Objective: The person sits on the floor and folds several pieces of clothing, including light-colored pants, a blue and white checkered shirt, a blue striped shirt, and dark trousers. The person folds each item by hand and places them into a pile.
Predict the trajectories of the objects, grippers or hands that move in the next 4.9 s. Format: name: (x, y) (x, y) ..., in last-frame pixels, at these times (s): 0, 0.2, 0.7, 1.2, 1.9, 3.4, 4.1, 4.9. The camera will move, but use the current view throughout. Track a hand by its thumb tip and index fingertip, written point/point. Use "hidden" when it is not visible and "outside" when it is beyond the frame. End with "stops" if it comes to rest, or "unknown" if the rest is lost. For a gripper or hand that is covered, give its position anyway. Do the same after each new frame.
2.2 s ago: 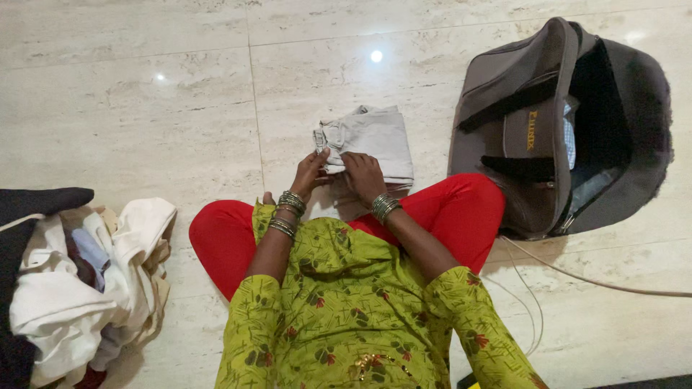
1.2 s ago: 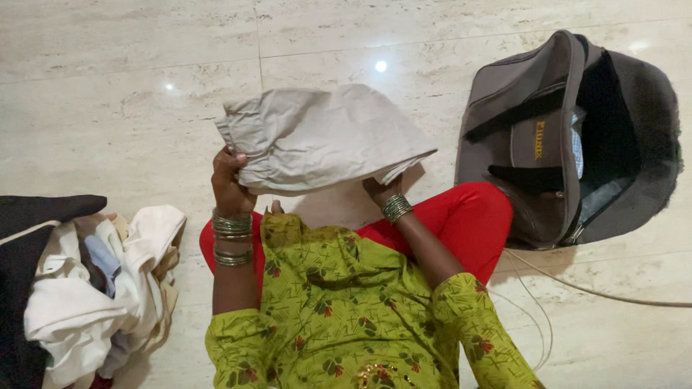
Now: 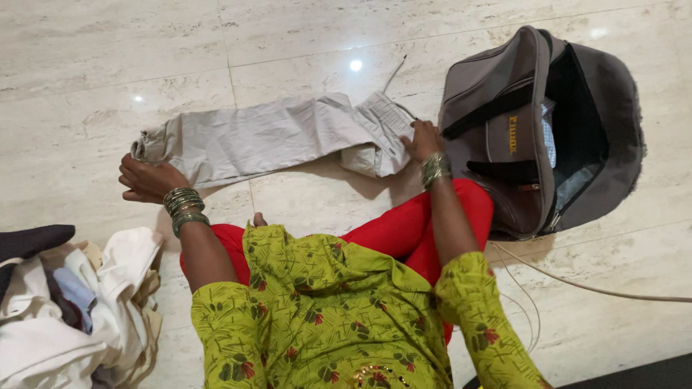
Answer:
light gray jogger pants: (290, 134) (288, 135) (286, 135) (282, 137) (300, 144) (295, 136) (292, 140) (304, 105)
gray duffel bag: (540, 134) (534, 139) (574, 151) stops
left hand: (147, 167)/(135, 158) (148, 168)/(134, 155) (150, 169)/(135, 160) (146, 167)/(132, 153) (199, 165)/(180, 154) (293, 195)/(287, 185) (226, 172)/(224, 164) (196, 69)/(169, 31)
right hand: (402, 139)/(415, 125) (412, 134)/(430, 133) (436, 128)/(470, 125) (397, 136)/(411, 130) (400, 123)/(415, 108) (352, 167)/(354, 145) (352, 164)/(359, 151) (389, 53)/(387, 18)

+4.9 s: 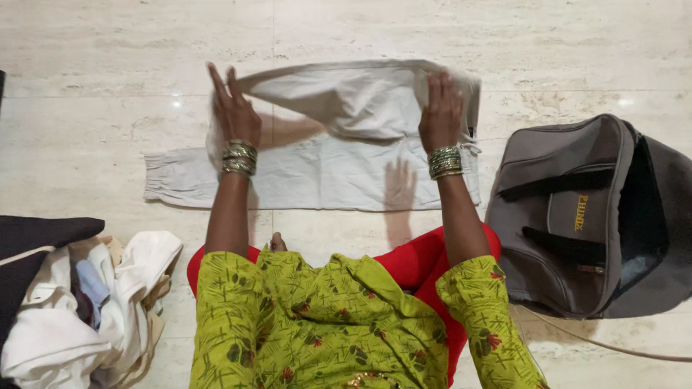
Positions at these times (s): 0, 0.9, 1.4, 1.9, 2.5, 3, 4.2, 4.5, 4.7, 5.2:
light gray jogger pants: (341, 146) (348, 143) (341, 141) (341, 143) (336, 147) (328, 152) (333, 179) (337, 179) (351, 173) (372, 170)
left hand: (246, 102)/(228, 68) (271, 154)/(254, 138) (199, 93)/(192, 110) (201, 114)/(182, 92) (273, 180)/(271, 173) (304, 196)/(299, 179) (352, 207)/(338, 185) (371, 201)/(364, 181) (378, 180)/(371, 172) (340, 159)/(333, 148)
right hand: (428, 108)/(430, 77) (402, 188)/(415, 149) (402, 189)/(416, 149) (405, 189)/(419, 149) (409, 189)/(419, 175) (442, 164)/(461, 159) (459, 159)/(451, 158) (454, 176)/(443, 164) (505, 159)/(487, 150) (426, 171)/(432, 152)

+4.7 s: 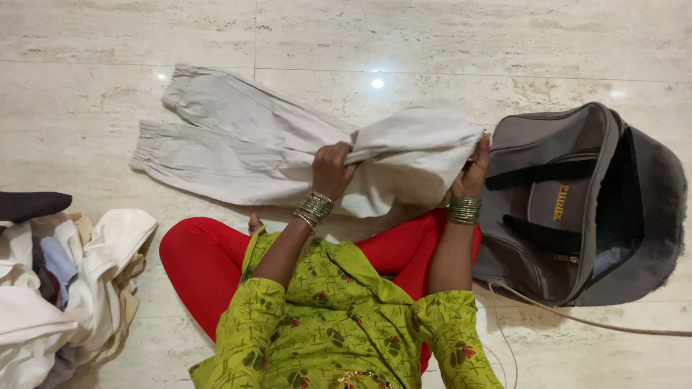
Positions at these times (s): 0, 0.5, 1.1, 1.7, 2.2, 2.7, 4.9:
light gray jogger pants: (330, 151) (350, 148) (300, 159) (283, 172) (115, 201) hidden outside
left hand: (357, 160)/(350, 151) (314, 133)/(308, 121) (275, 164)/(241, 168) (289, 188)/(287, 183) (122, 232)/(113, 225) outside unknown
right hand: (486, 141)/(469, 131) (406, 151)/(414, 133) (340, 169)/(362, 145) (312, 224)/(308, 183) (334, 185)/(336, 168) (329, 207)/(330, 191) (361, 188)/(366, 174)

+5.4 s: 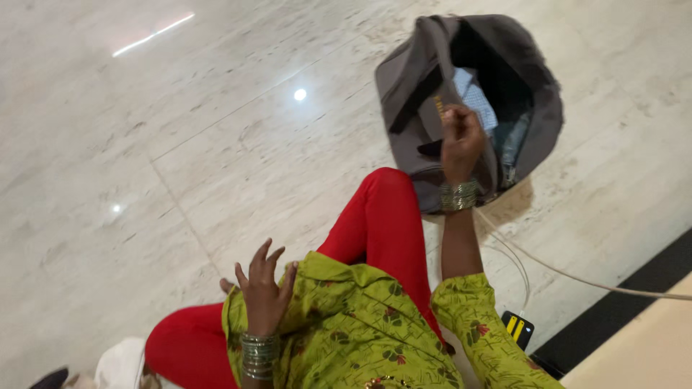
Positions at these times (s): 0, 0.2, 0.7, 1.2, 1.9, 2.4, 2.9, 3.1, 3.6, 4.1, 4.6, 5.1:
blue and white checkered shirt: (474, 97) (474, 97) (452, 101) (449, 109) (461, 88) (429, 33) (251, 228) (248, 229) (251, 227) (258, 221) (226, 184) (233, 187)
left hand: (292, 267)/(278, 251) (298, 269)/(286, 254) (297, 280)/(287, 264) (312, 272)/(302, 254) (308, 274)/(297, 259) (313, 266)/(310, 248) outside/(406, 364) outside/(434, 381) (301, 264)/(310, 237) (261, 254)/(252, 260) (188, 212)/(172, 207) (248, 241)/(225, 231)
right hand: (445, 114)/(445, 112) (503, 85)/(509, 84) (448, 114)/(477, 103) (425, 132)/(430, 111) (464, 100)/(482, 93) (466, 70)/(486, 37) (262, 181)/(265, 161) (281, 190)/(285, 178) (291, 219)/(308, 221) (291, 209)/(303, 212) (267, 173)/(263, 153) (273, 217)/(274, 185)

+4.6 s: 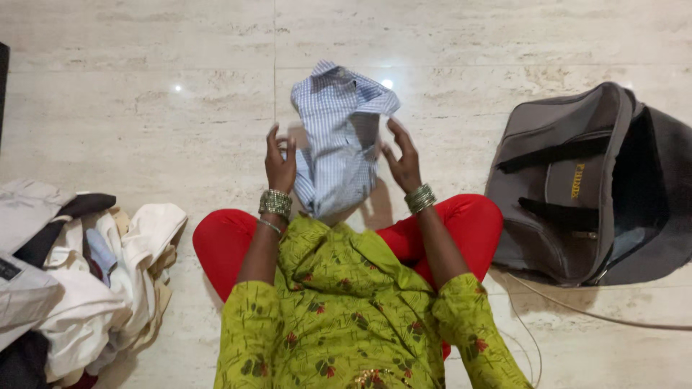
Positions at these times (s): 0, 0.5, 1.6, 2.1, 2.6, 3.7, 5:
blue and white checkered shirt: (338, 138) (333, 142) (349, 166) (350, 167) (358, 175) stops
left hand: (296, 144)/(282, 131) (319, 197)/(303, 176) (334, 194)/(328, 195) (334, 192)/(328, 193) (350, 193)/(346, 193) (360, 197)/(358, 185) (356, 185)/(353, 175)
right hand: (383, 150)/(390, 130) (356, 189)/(370, 162) (351, 144)/(359, 147) (361, 142)/(364, 148) (373, 171)/(376, 174) (377, 172)/(379, 170) (360, 185)/(363, 181)

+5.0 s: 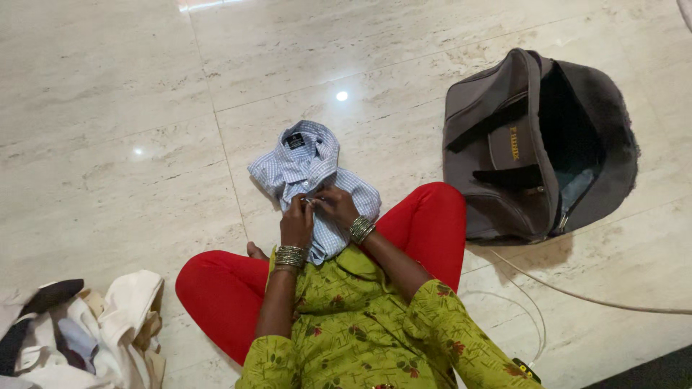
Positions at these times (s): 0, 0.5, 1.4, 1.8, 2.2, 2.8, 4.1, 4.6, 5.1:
left hand: (311, 204)/(306, 194) (314, 205)/(309, 202) (315, 209)/(311, 205) (314, 210)/(309, 202) (304, 209)/(304, 200) (320, 213)/(316, 214) (326, 219)/(319, 215) (322, 221)/(320, 216) (330, 227)/(331, 218)
right hand: (316, 202)/(319, 197) (318, 202)/(324, 197) (315, 203)/(316, 201) (320, 193)/(325, 189) (330, 184)/(334, 182) (320, 203)/(327, 194) (325, 213)/(329, 212) (327, 213)/(329, 211) (333, 196)/(336, 194)

